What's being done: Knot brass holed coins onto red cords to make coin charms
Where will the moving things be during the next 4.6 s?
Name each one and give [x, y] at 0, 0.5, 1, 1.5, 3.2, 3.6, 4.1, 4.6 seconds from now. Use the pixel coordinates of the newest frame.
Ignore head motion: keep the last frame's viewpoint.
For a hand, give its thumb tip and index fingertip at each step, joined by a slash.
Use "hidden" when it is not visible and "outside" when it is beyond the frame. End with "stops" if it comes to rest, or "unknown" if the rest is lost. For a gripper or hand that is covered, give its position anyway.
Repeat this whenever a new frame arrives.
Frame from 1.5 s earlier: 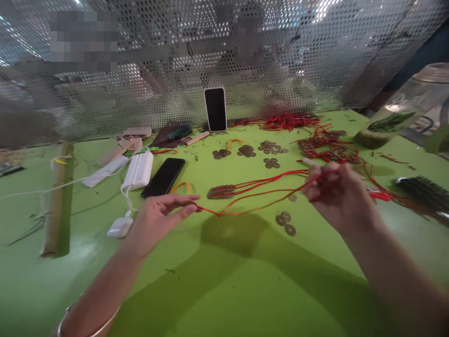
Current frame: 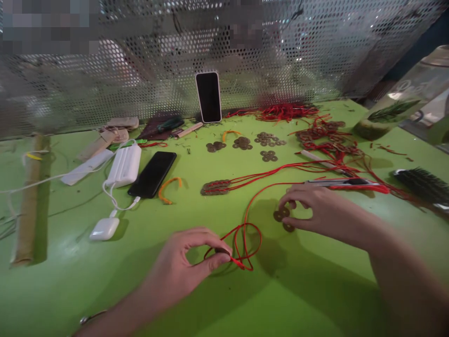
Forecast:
red cord: [246, 234] [246, 234] [244, 240] [243, 243] [243, 252] [250, 252] [249, 253] [246, 252]
brass holed coin: [222, 252] [220, 248] [224, 254] [227, 256] [212, 232] [219, 238] stops
brass holed coin: [279, 215] [267, 217] [247, 224] [240, 232] hidden [236, 240] [231, 238] [230, 237]
left hand: [228, 258]/[231, 255] [227, 254]/[229, 253] [233, 261]/[233, 262] [234, 260]/[234, 261] [220, 237]/[220, 238] [226, 244]/[225, 244] [227, 242]/[224, 244] [226, 239]/[224, 242]
right hand: [286, 217]/[282, 213] [268, 217]/[272, 216] [250, 229]/[253, 223] [253, 234]/[247, 236] [279, 285]/[279, 260] [237, 246]/[246, 234] [235, 238]/[244, 234] [238, 235]/[247, 232]

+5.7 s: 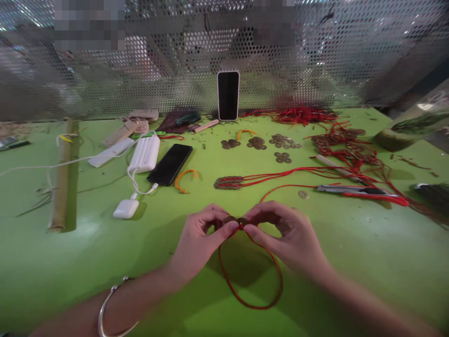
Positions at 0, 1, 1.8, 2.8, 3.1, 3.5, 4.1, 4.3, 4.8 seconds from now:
red cord: [270, 255] [263, 244] [259, 207] [258, 209] [259, 209] [256, 206] [255, 206] [254, 206] [249, 221]
brass holed coin: [230, 221] [231, 223] [222, 217] [217, 206] [216, 210] [215, 212] [214, 211] stops
brass holed coin: [241, 222] [240, 224] [235, 219] [229, 209] [229, 213] [229, 214] [229, 213] [228, 213] [227, 210]
red and silver utility knife: [360, 193] [360, 193] [360, 193] [360, 193] [343, 193] [341, 202] [338, 202] [352, 198] [352, 198]
left hand: [238, 224]/[236, 228] [237, 225]/[231, 230] [232, 220]/[226, 223] [222, 209]/[219, 216] [222, 213]/[220, 216] [222, 216]/[220, 218] [221, 214]/[219, 218] [221, 212]/[219, 217] [223, 210]/[221, 212]
right hand: [246, 229]/[247, 219] [247, 225]/[246, 214] [324, 171]/[323, 158] [391, 188]/[390, 186] [335, 177]/[346, 186] [334, 183]/[336, 189] [332, 187]/[338, 192] [314, 184]/[313, 187] [239, 206]/[231, 202]

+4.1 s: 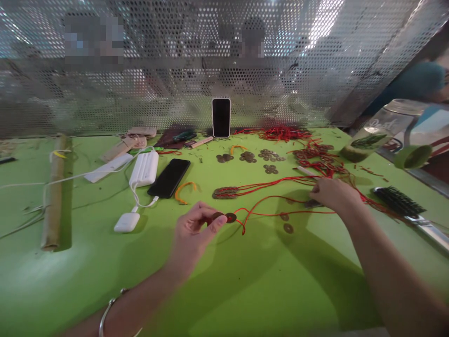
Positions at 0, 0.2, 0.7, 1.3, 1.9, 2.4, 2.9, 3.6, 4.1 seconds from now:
red cord: [251, 213] [251, 213] [248, 223] [245, 227] [243, 230] stops
red and silver utility knife: [316, 203] [327, 200] stops
right hand: [314, 193]/[319, 197] [299, 191]/[299, 194] [239, 211]/[232, 208] [236, 215]/[231, 213] [239, 215]/[230, 210] [239, 218]/[235, 211] [240, 215]/[237, 210] [240, 214]/[238, 207] [240, 212]/[238, 209]

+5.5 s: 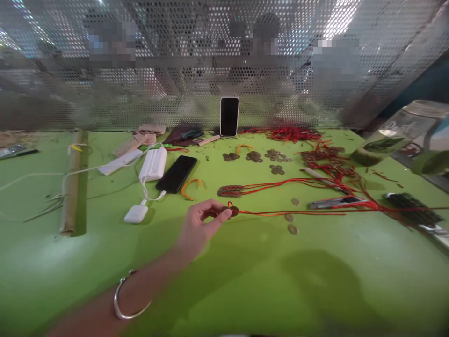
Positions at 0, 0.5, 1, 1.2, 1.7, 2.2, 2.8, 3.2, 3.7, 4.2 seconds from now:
red cord: [270, 213] [270, 217] [269, 220] [300, 215] [290, 215] [292, 215] [289, 214] [258, 236] [253, 230] [260, 200]
brass holed coin: [234, 212] [236, 213] [237, 210] [237, 211] [242, 218] [242, 219] [238, 225] [240, 224] [237, 226] [235, 222]
left hand: [231, 212]/[229, 214] [233, 213]/[232, 215] [232, 209]/[230, 211] [233, 210]/[229, 214] [234, 212]/[232, 219] [236, 212]/[234, 219] [233, 217]/[229, 220] [235, 220]/[234, 221] [233, 219]/[232, 221] [233, 216]/[232, 217]

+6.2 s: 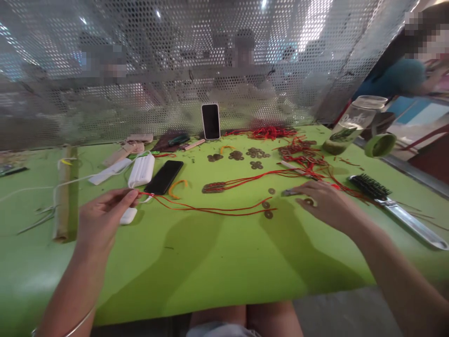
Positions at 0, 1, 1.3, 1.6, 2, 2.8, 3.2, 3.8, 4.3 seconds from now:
red cord: [207, 211] [219, 212] [233, 221] [243, 221] [244, 218] [246, 215] [222, 218] [234, 218] [233, 218]
brass holed coin: hidden hidden hidden [151, 224] [156, 223] [166, 221] [172, 220] stops
left hand: [142, 193]/[132, 188] [128, 220]/[121, 215] [155, 223]/[146, 222] [167, 222]/[160, 222] [166, 226]/[163, 223] [168, 226]/[166, 221] [268, 236]/[272, 233] [300, 216]/[302, 221] [299, 212]/[302, 218]

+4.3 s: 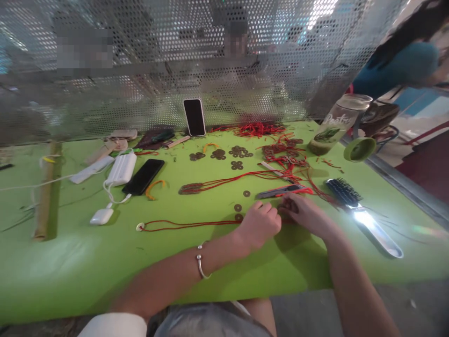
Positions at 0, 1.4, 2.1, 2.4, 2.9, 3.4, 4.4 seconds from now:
red cord: [203, 223] [184, 224] [183, 224] [183, 225] [183, 225] [191, 224] [194, 224]
brass holed coin: hidden [250, 211] [244, 218] [247, 219] [246, 222] [244, 228] [238, 229]
left hand: [268, 218]/[271, 223] [225, 228]/[227, 225] [226, 233]/[228, 230] [228, 237]/[231, 235] [230, 240]/[233, 237] [241, 237]/[242, 226] [236, 230]/[235, 232]
right hand: [281, 207]/[285, 208] [252, 215]/[255, 210] [246, 221]/[252, 227] [249, 220]/[255, 226] [245, 224]/[252, 231] [245, 231]/[249, 231] [281, 254]/[279, 238]

